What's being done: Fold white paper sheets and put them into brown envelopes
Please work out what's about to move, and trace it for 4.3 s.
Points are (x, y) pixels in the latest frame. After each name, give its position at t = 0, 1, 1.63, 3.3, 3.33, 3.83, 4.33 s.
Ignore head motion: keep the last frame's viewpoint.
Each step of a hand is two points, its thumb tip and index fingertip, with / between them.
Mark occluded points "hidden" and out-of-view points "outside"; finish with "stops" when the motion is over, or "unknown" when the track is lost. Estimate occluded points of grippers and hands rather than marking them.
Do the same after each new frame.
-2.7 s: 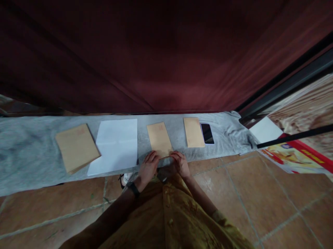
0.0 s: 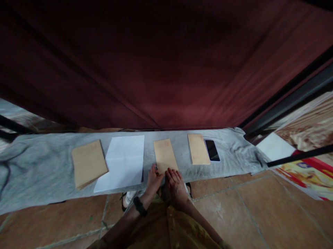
brown envelope: (165, 156) (172, 155) (176, 153) (201, 148) stops
left hand: (163, 173)/(158, 163) (177, 174)/(174, 173) (178, 175)/(174, 170) (197, 159)/(194, 155) (197, 159)/(194, 155) (196, 161)/(193, 155) (194, 163)/(195, 156)
right hand: (170, 183)/(166, 172) (179, 168)/(178, 168) (188, 168)/(187, 170) (206, 158)/(203, 162) (206, 159)/(203, 163) (213, 162)/(210, 161) (209, 162)/(207, 162)

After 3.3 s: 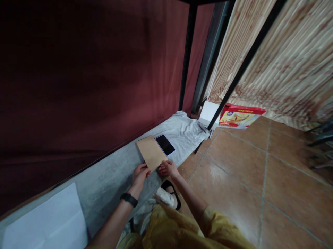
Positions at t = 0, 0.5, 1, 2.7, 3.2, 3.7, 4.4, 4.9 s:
left hand: (151, 168)/(148, 165) (153, 169)/(149, 165) (152, 172)/(151, 164) (144, 157)/(141, 153) (152, 175)/(149, 164) (151, 172)/(149, 165) unknown
right hand: (162, 160)/(161, 165) (168, 159)/(167, 159) (165, 161)/(165, 162) (153, 142)/(152, 140) (169, 162)/(168, 166) (168, 162)/(166, 165) (168, 149)/(165, 149) (151, 141)/(151, 141)

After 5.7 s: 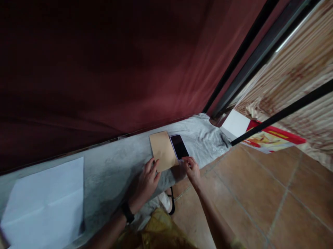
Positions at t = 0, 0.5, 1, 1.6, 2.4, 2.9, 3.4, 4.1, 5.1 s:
right hand: (186, 161)/(181, 159) (183, 168)/(179, 164) (182, 168)/(178, 162) (179, 171)/(175, 163) (179, 171)/(174, 164) (177, 172)/(174, 164) (178, 171)/(175, 163) (179, 172)/(176, 162) (133, 198)/(129, 189)

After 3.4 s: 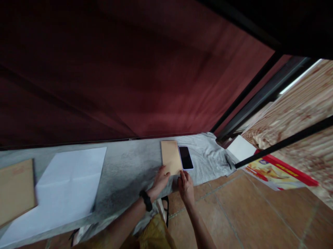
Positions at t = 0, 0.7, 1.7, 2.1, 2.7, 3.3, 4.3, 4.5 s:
white paper sheet: (69, 185) (69, 185) (69, 185) (69, 185) (69, 185) (68, 187) (114, 194) (118, 198)
left hand: (167, 174)/(171, 165) (169, 176)/(172, 171) (23, 215)/(22, 205) (67, 228)/(74, 210) (69, 224)/(79, 209) (66, 223)/(74, 224) (85, 218)/(94, 202) (77, 205)/(85, 196)
right hand: (182, 179)/(180, 170) (182, 179)/(181, 170) (138, 193)/(137, 183) (106, 209)/(105, 195) (85, 220)/(83, 214) (90, 211)/(89, 217) (138, 202)/(131, 199) (144, 204)/(137, 202)

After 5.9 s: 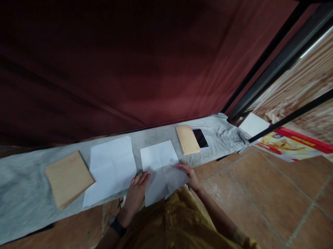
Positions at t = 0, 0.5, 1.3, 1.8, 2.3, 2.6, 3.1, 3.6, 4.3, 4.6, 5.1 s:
white paper sheet: (161, 169) (158, 157) (158, 155) (158, 156) (157, 155) (157, 156) (158, 156) (158, 156) (159, 156) (159, 156) (155, 153)
left hand: (140, 188)/(151, 176) (145, 172)/(145, 171) (143, 169)/(138, 161) (144, 169)/(143, 163) (144, 170)/(145, 163) (164, 171)/(166, 162) (161, 177)/(163, 166) (160, 182)/(155, 170) (149, 156)/(148, 150) (150, 151)/(148, 146) (147, 151)/(145, 152)
right hand: (180, 177)/(177, 168) (177, 161)/(176, 161) (176, 157)/(176, 155) (175, 157)/(175, 152) (175, 157)/(174, 153) (175, 157)/(174, 153) (159, 165)/(158, 157) (168, 168)/(170, 157) (162, 174)/(162, 163) (168, 174)/(167, 164) (174, 171)/(171, 158)

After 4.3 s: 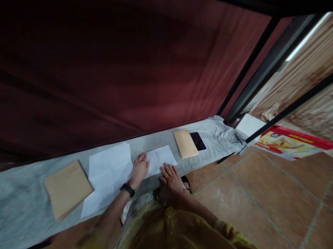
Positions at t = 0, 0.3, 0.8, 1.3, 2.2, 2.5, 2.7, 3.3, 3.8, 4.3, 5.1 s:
white paper sheet: (158, 161) (157, 161) (153, 158) (160, 170) (159, 165) (160, 168) (159, 164) (158, 162) (158, 161) (158, 160) (161, 169)
right hand: (161, 179)/(160, 168) (167, 179)/(166, 168) (172, 175)/(169, 162) (172, 182)/(167, 173) (174, 173)/(166, 169) (176, 177)/(169, 174) (173, 174)/(170, 173) (171, 165)/(170, 167) (172, 162)/(171, 164) (171, 160)/(171, 161) (175, 172)/(169, 171)

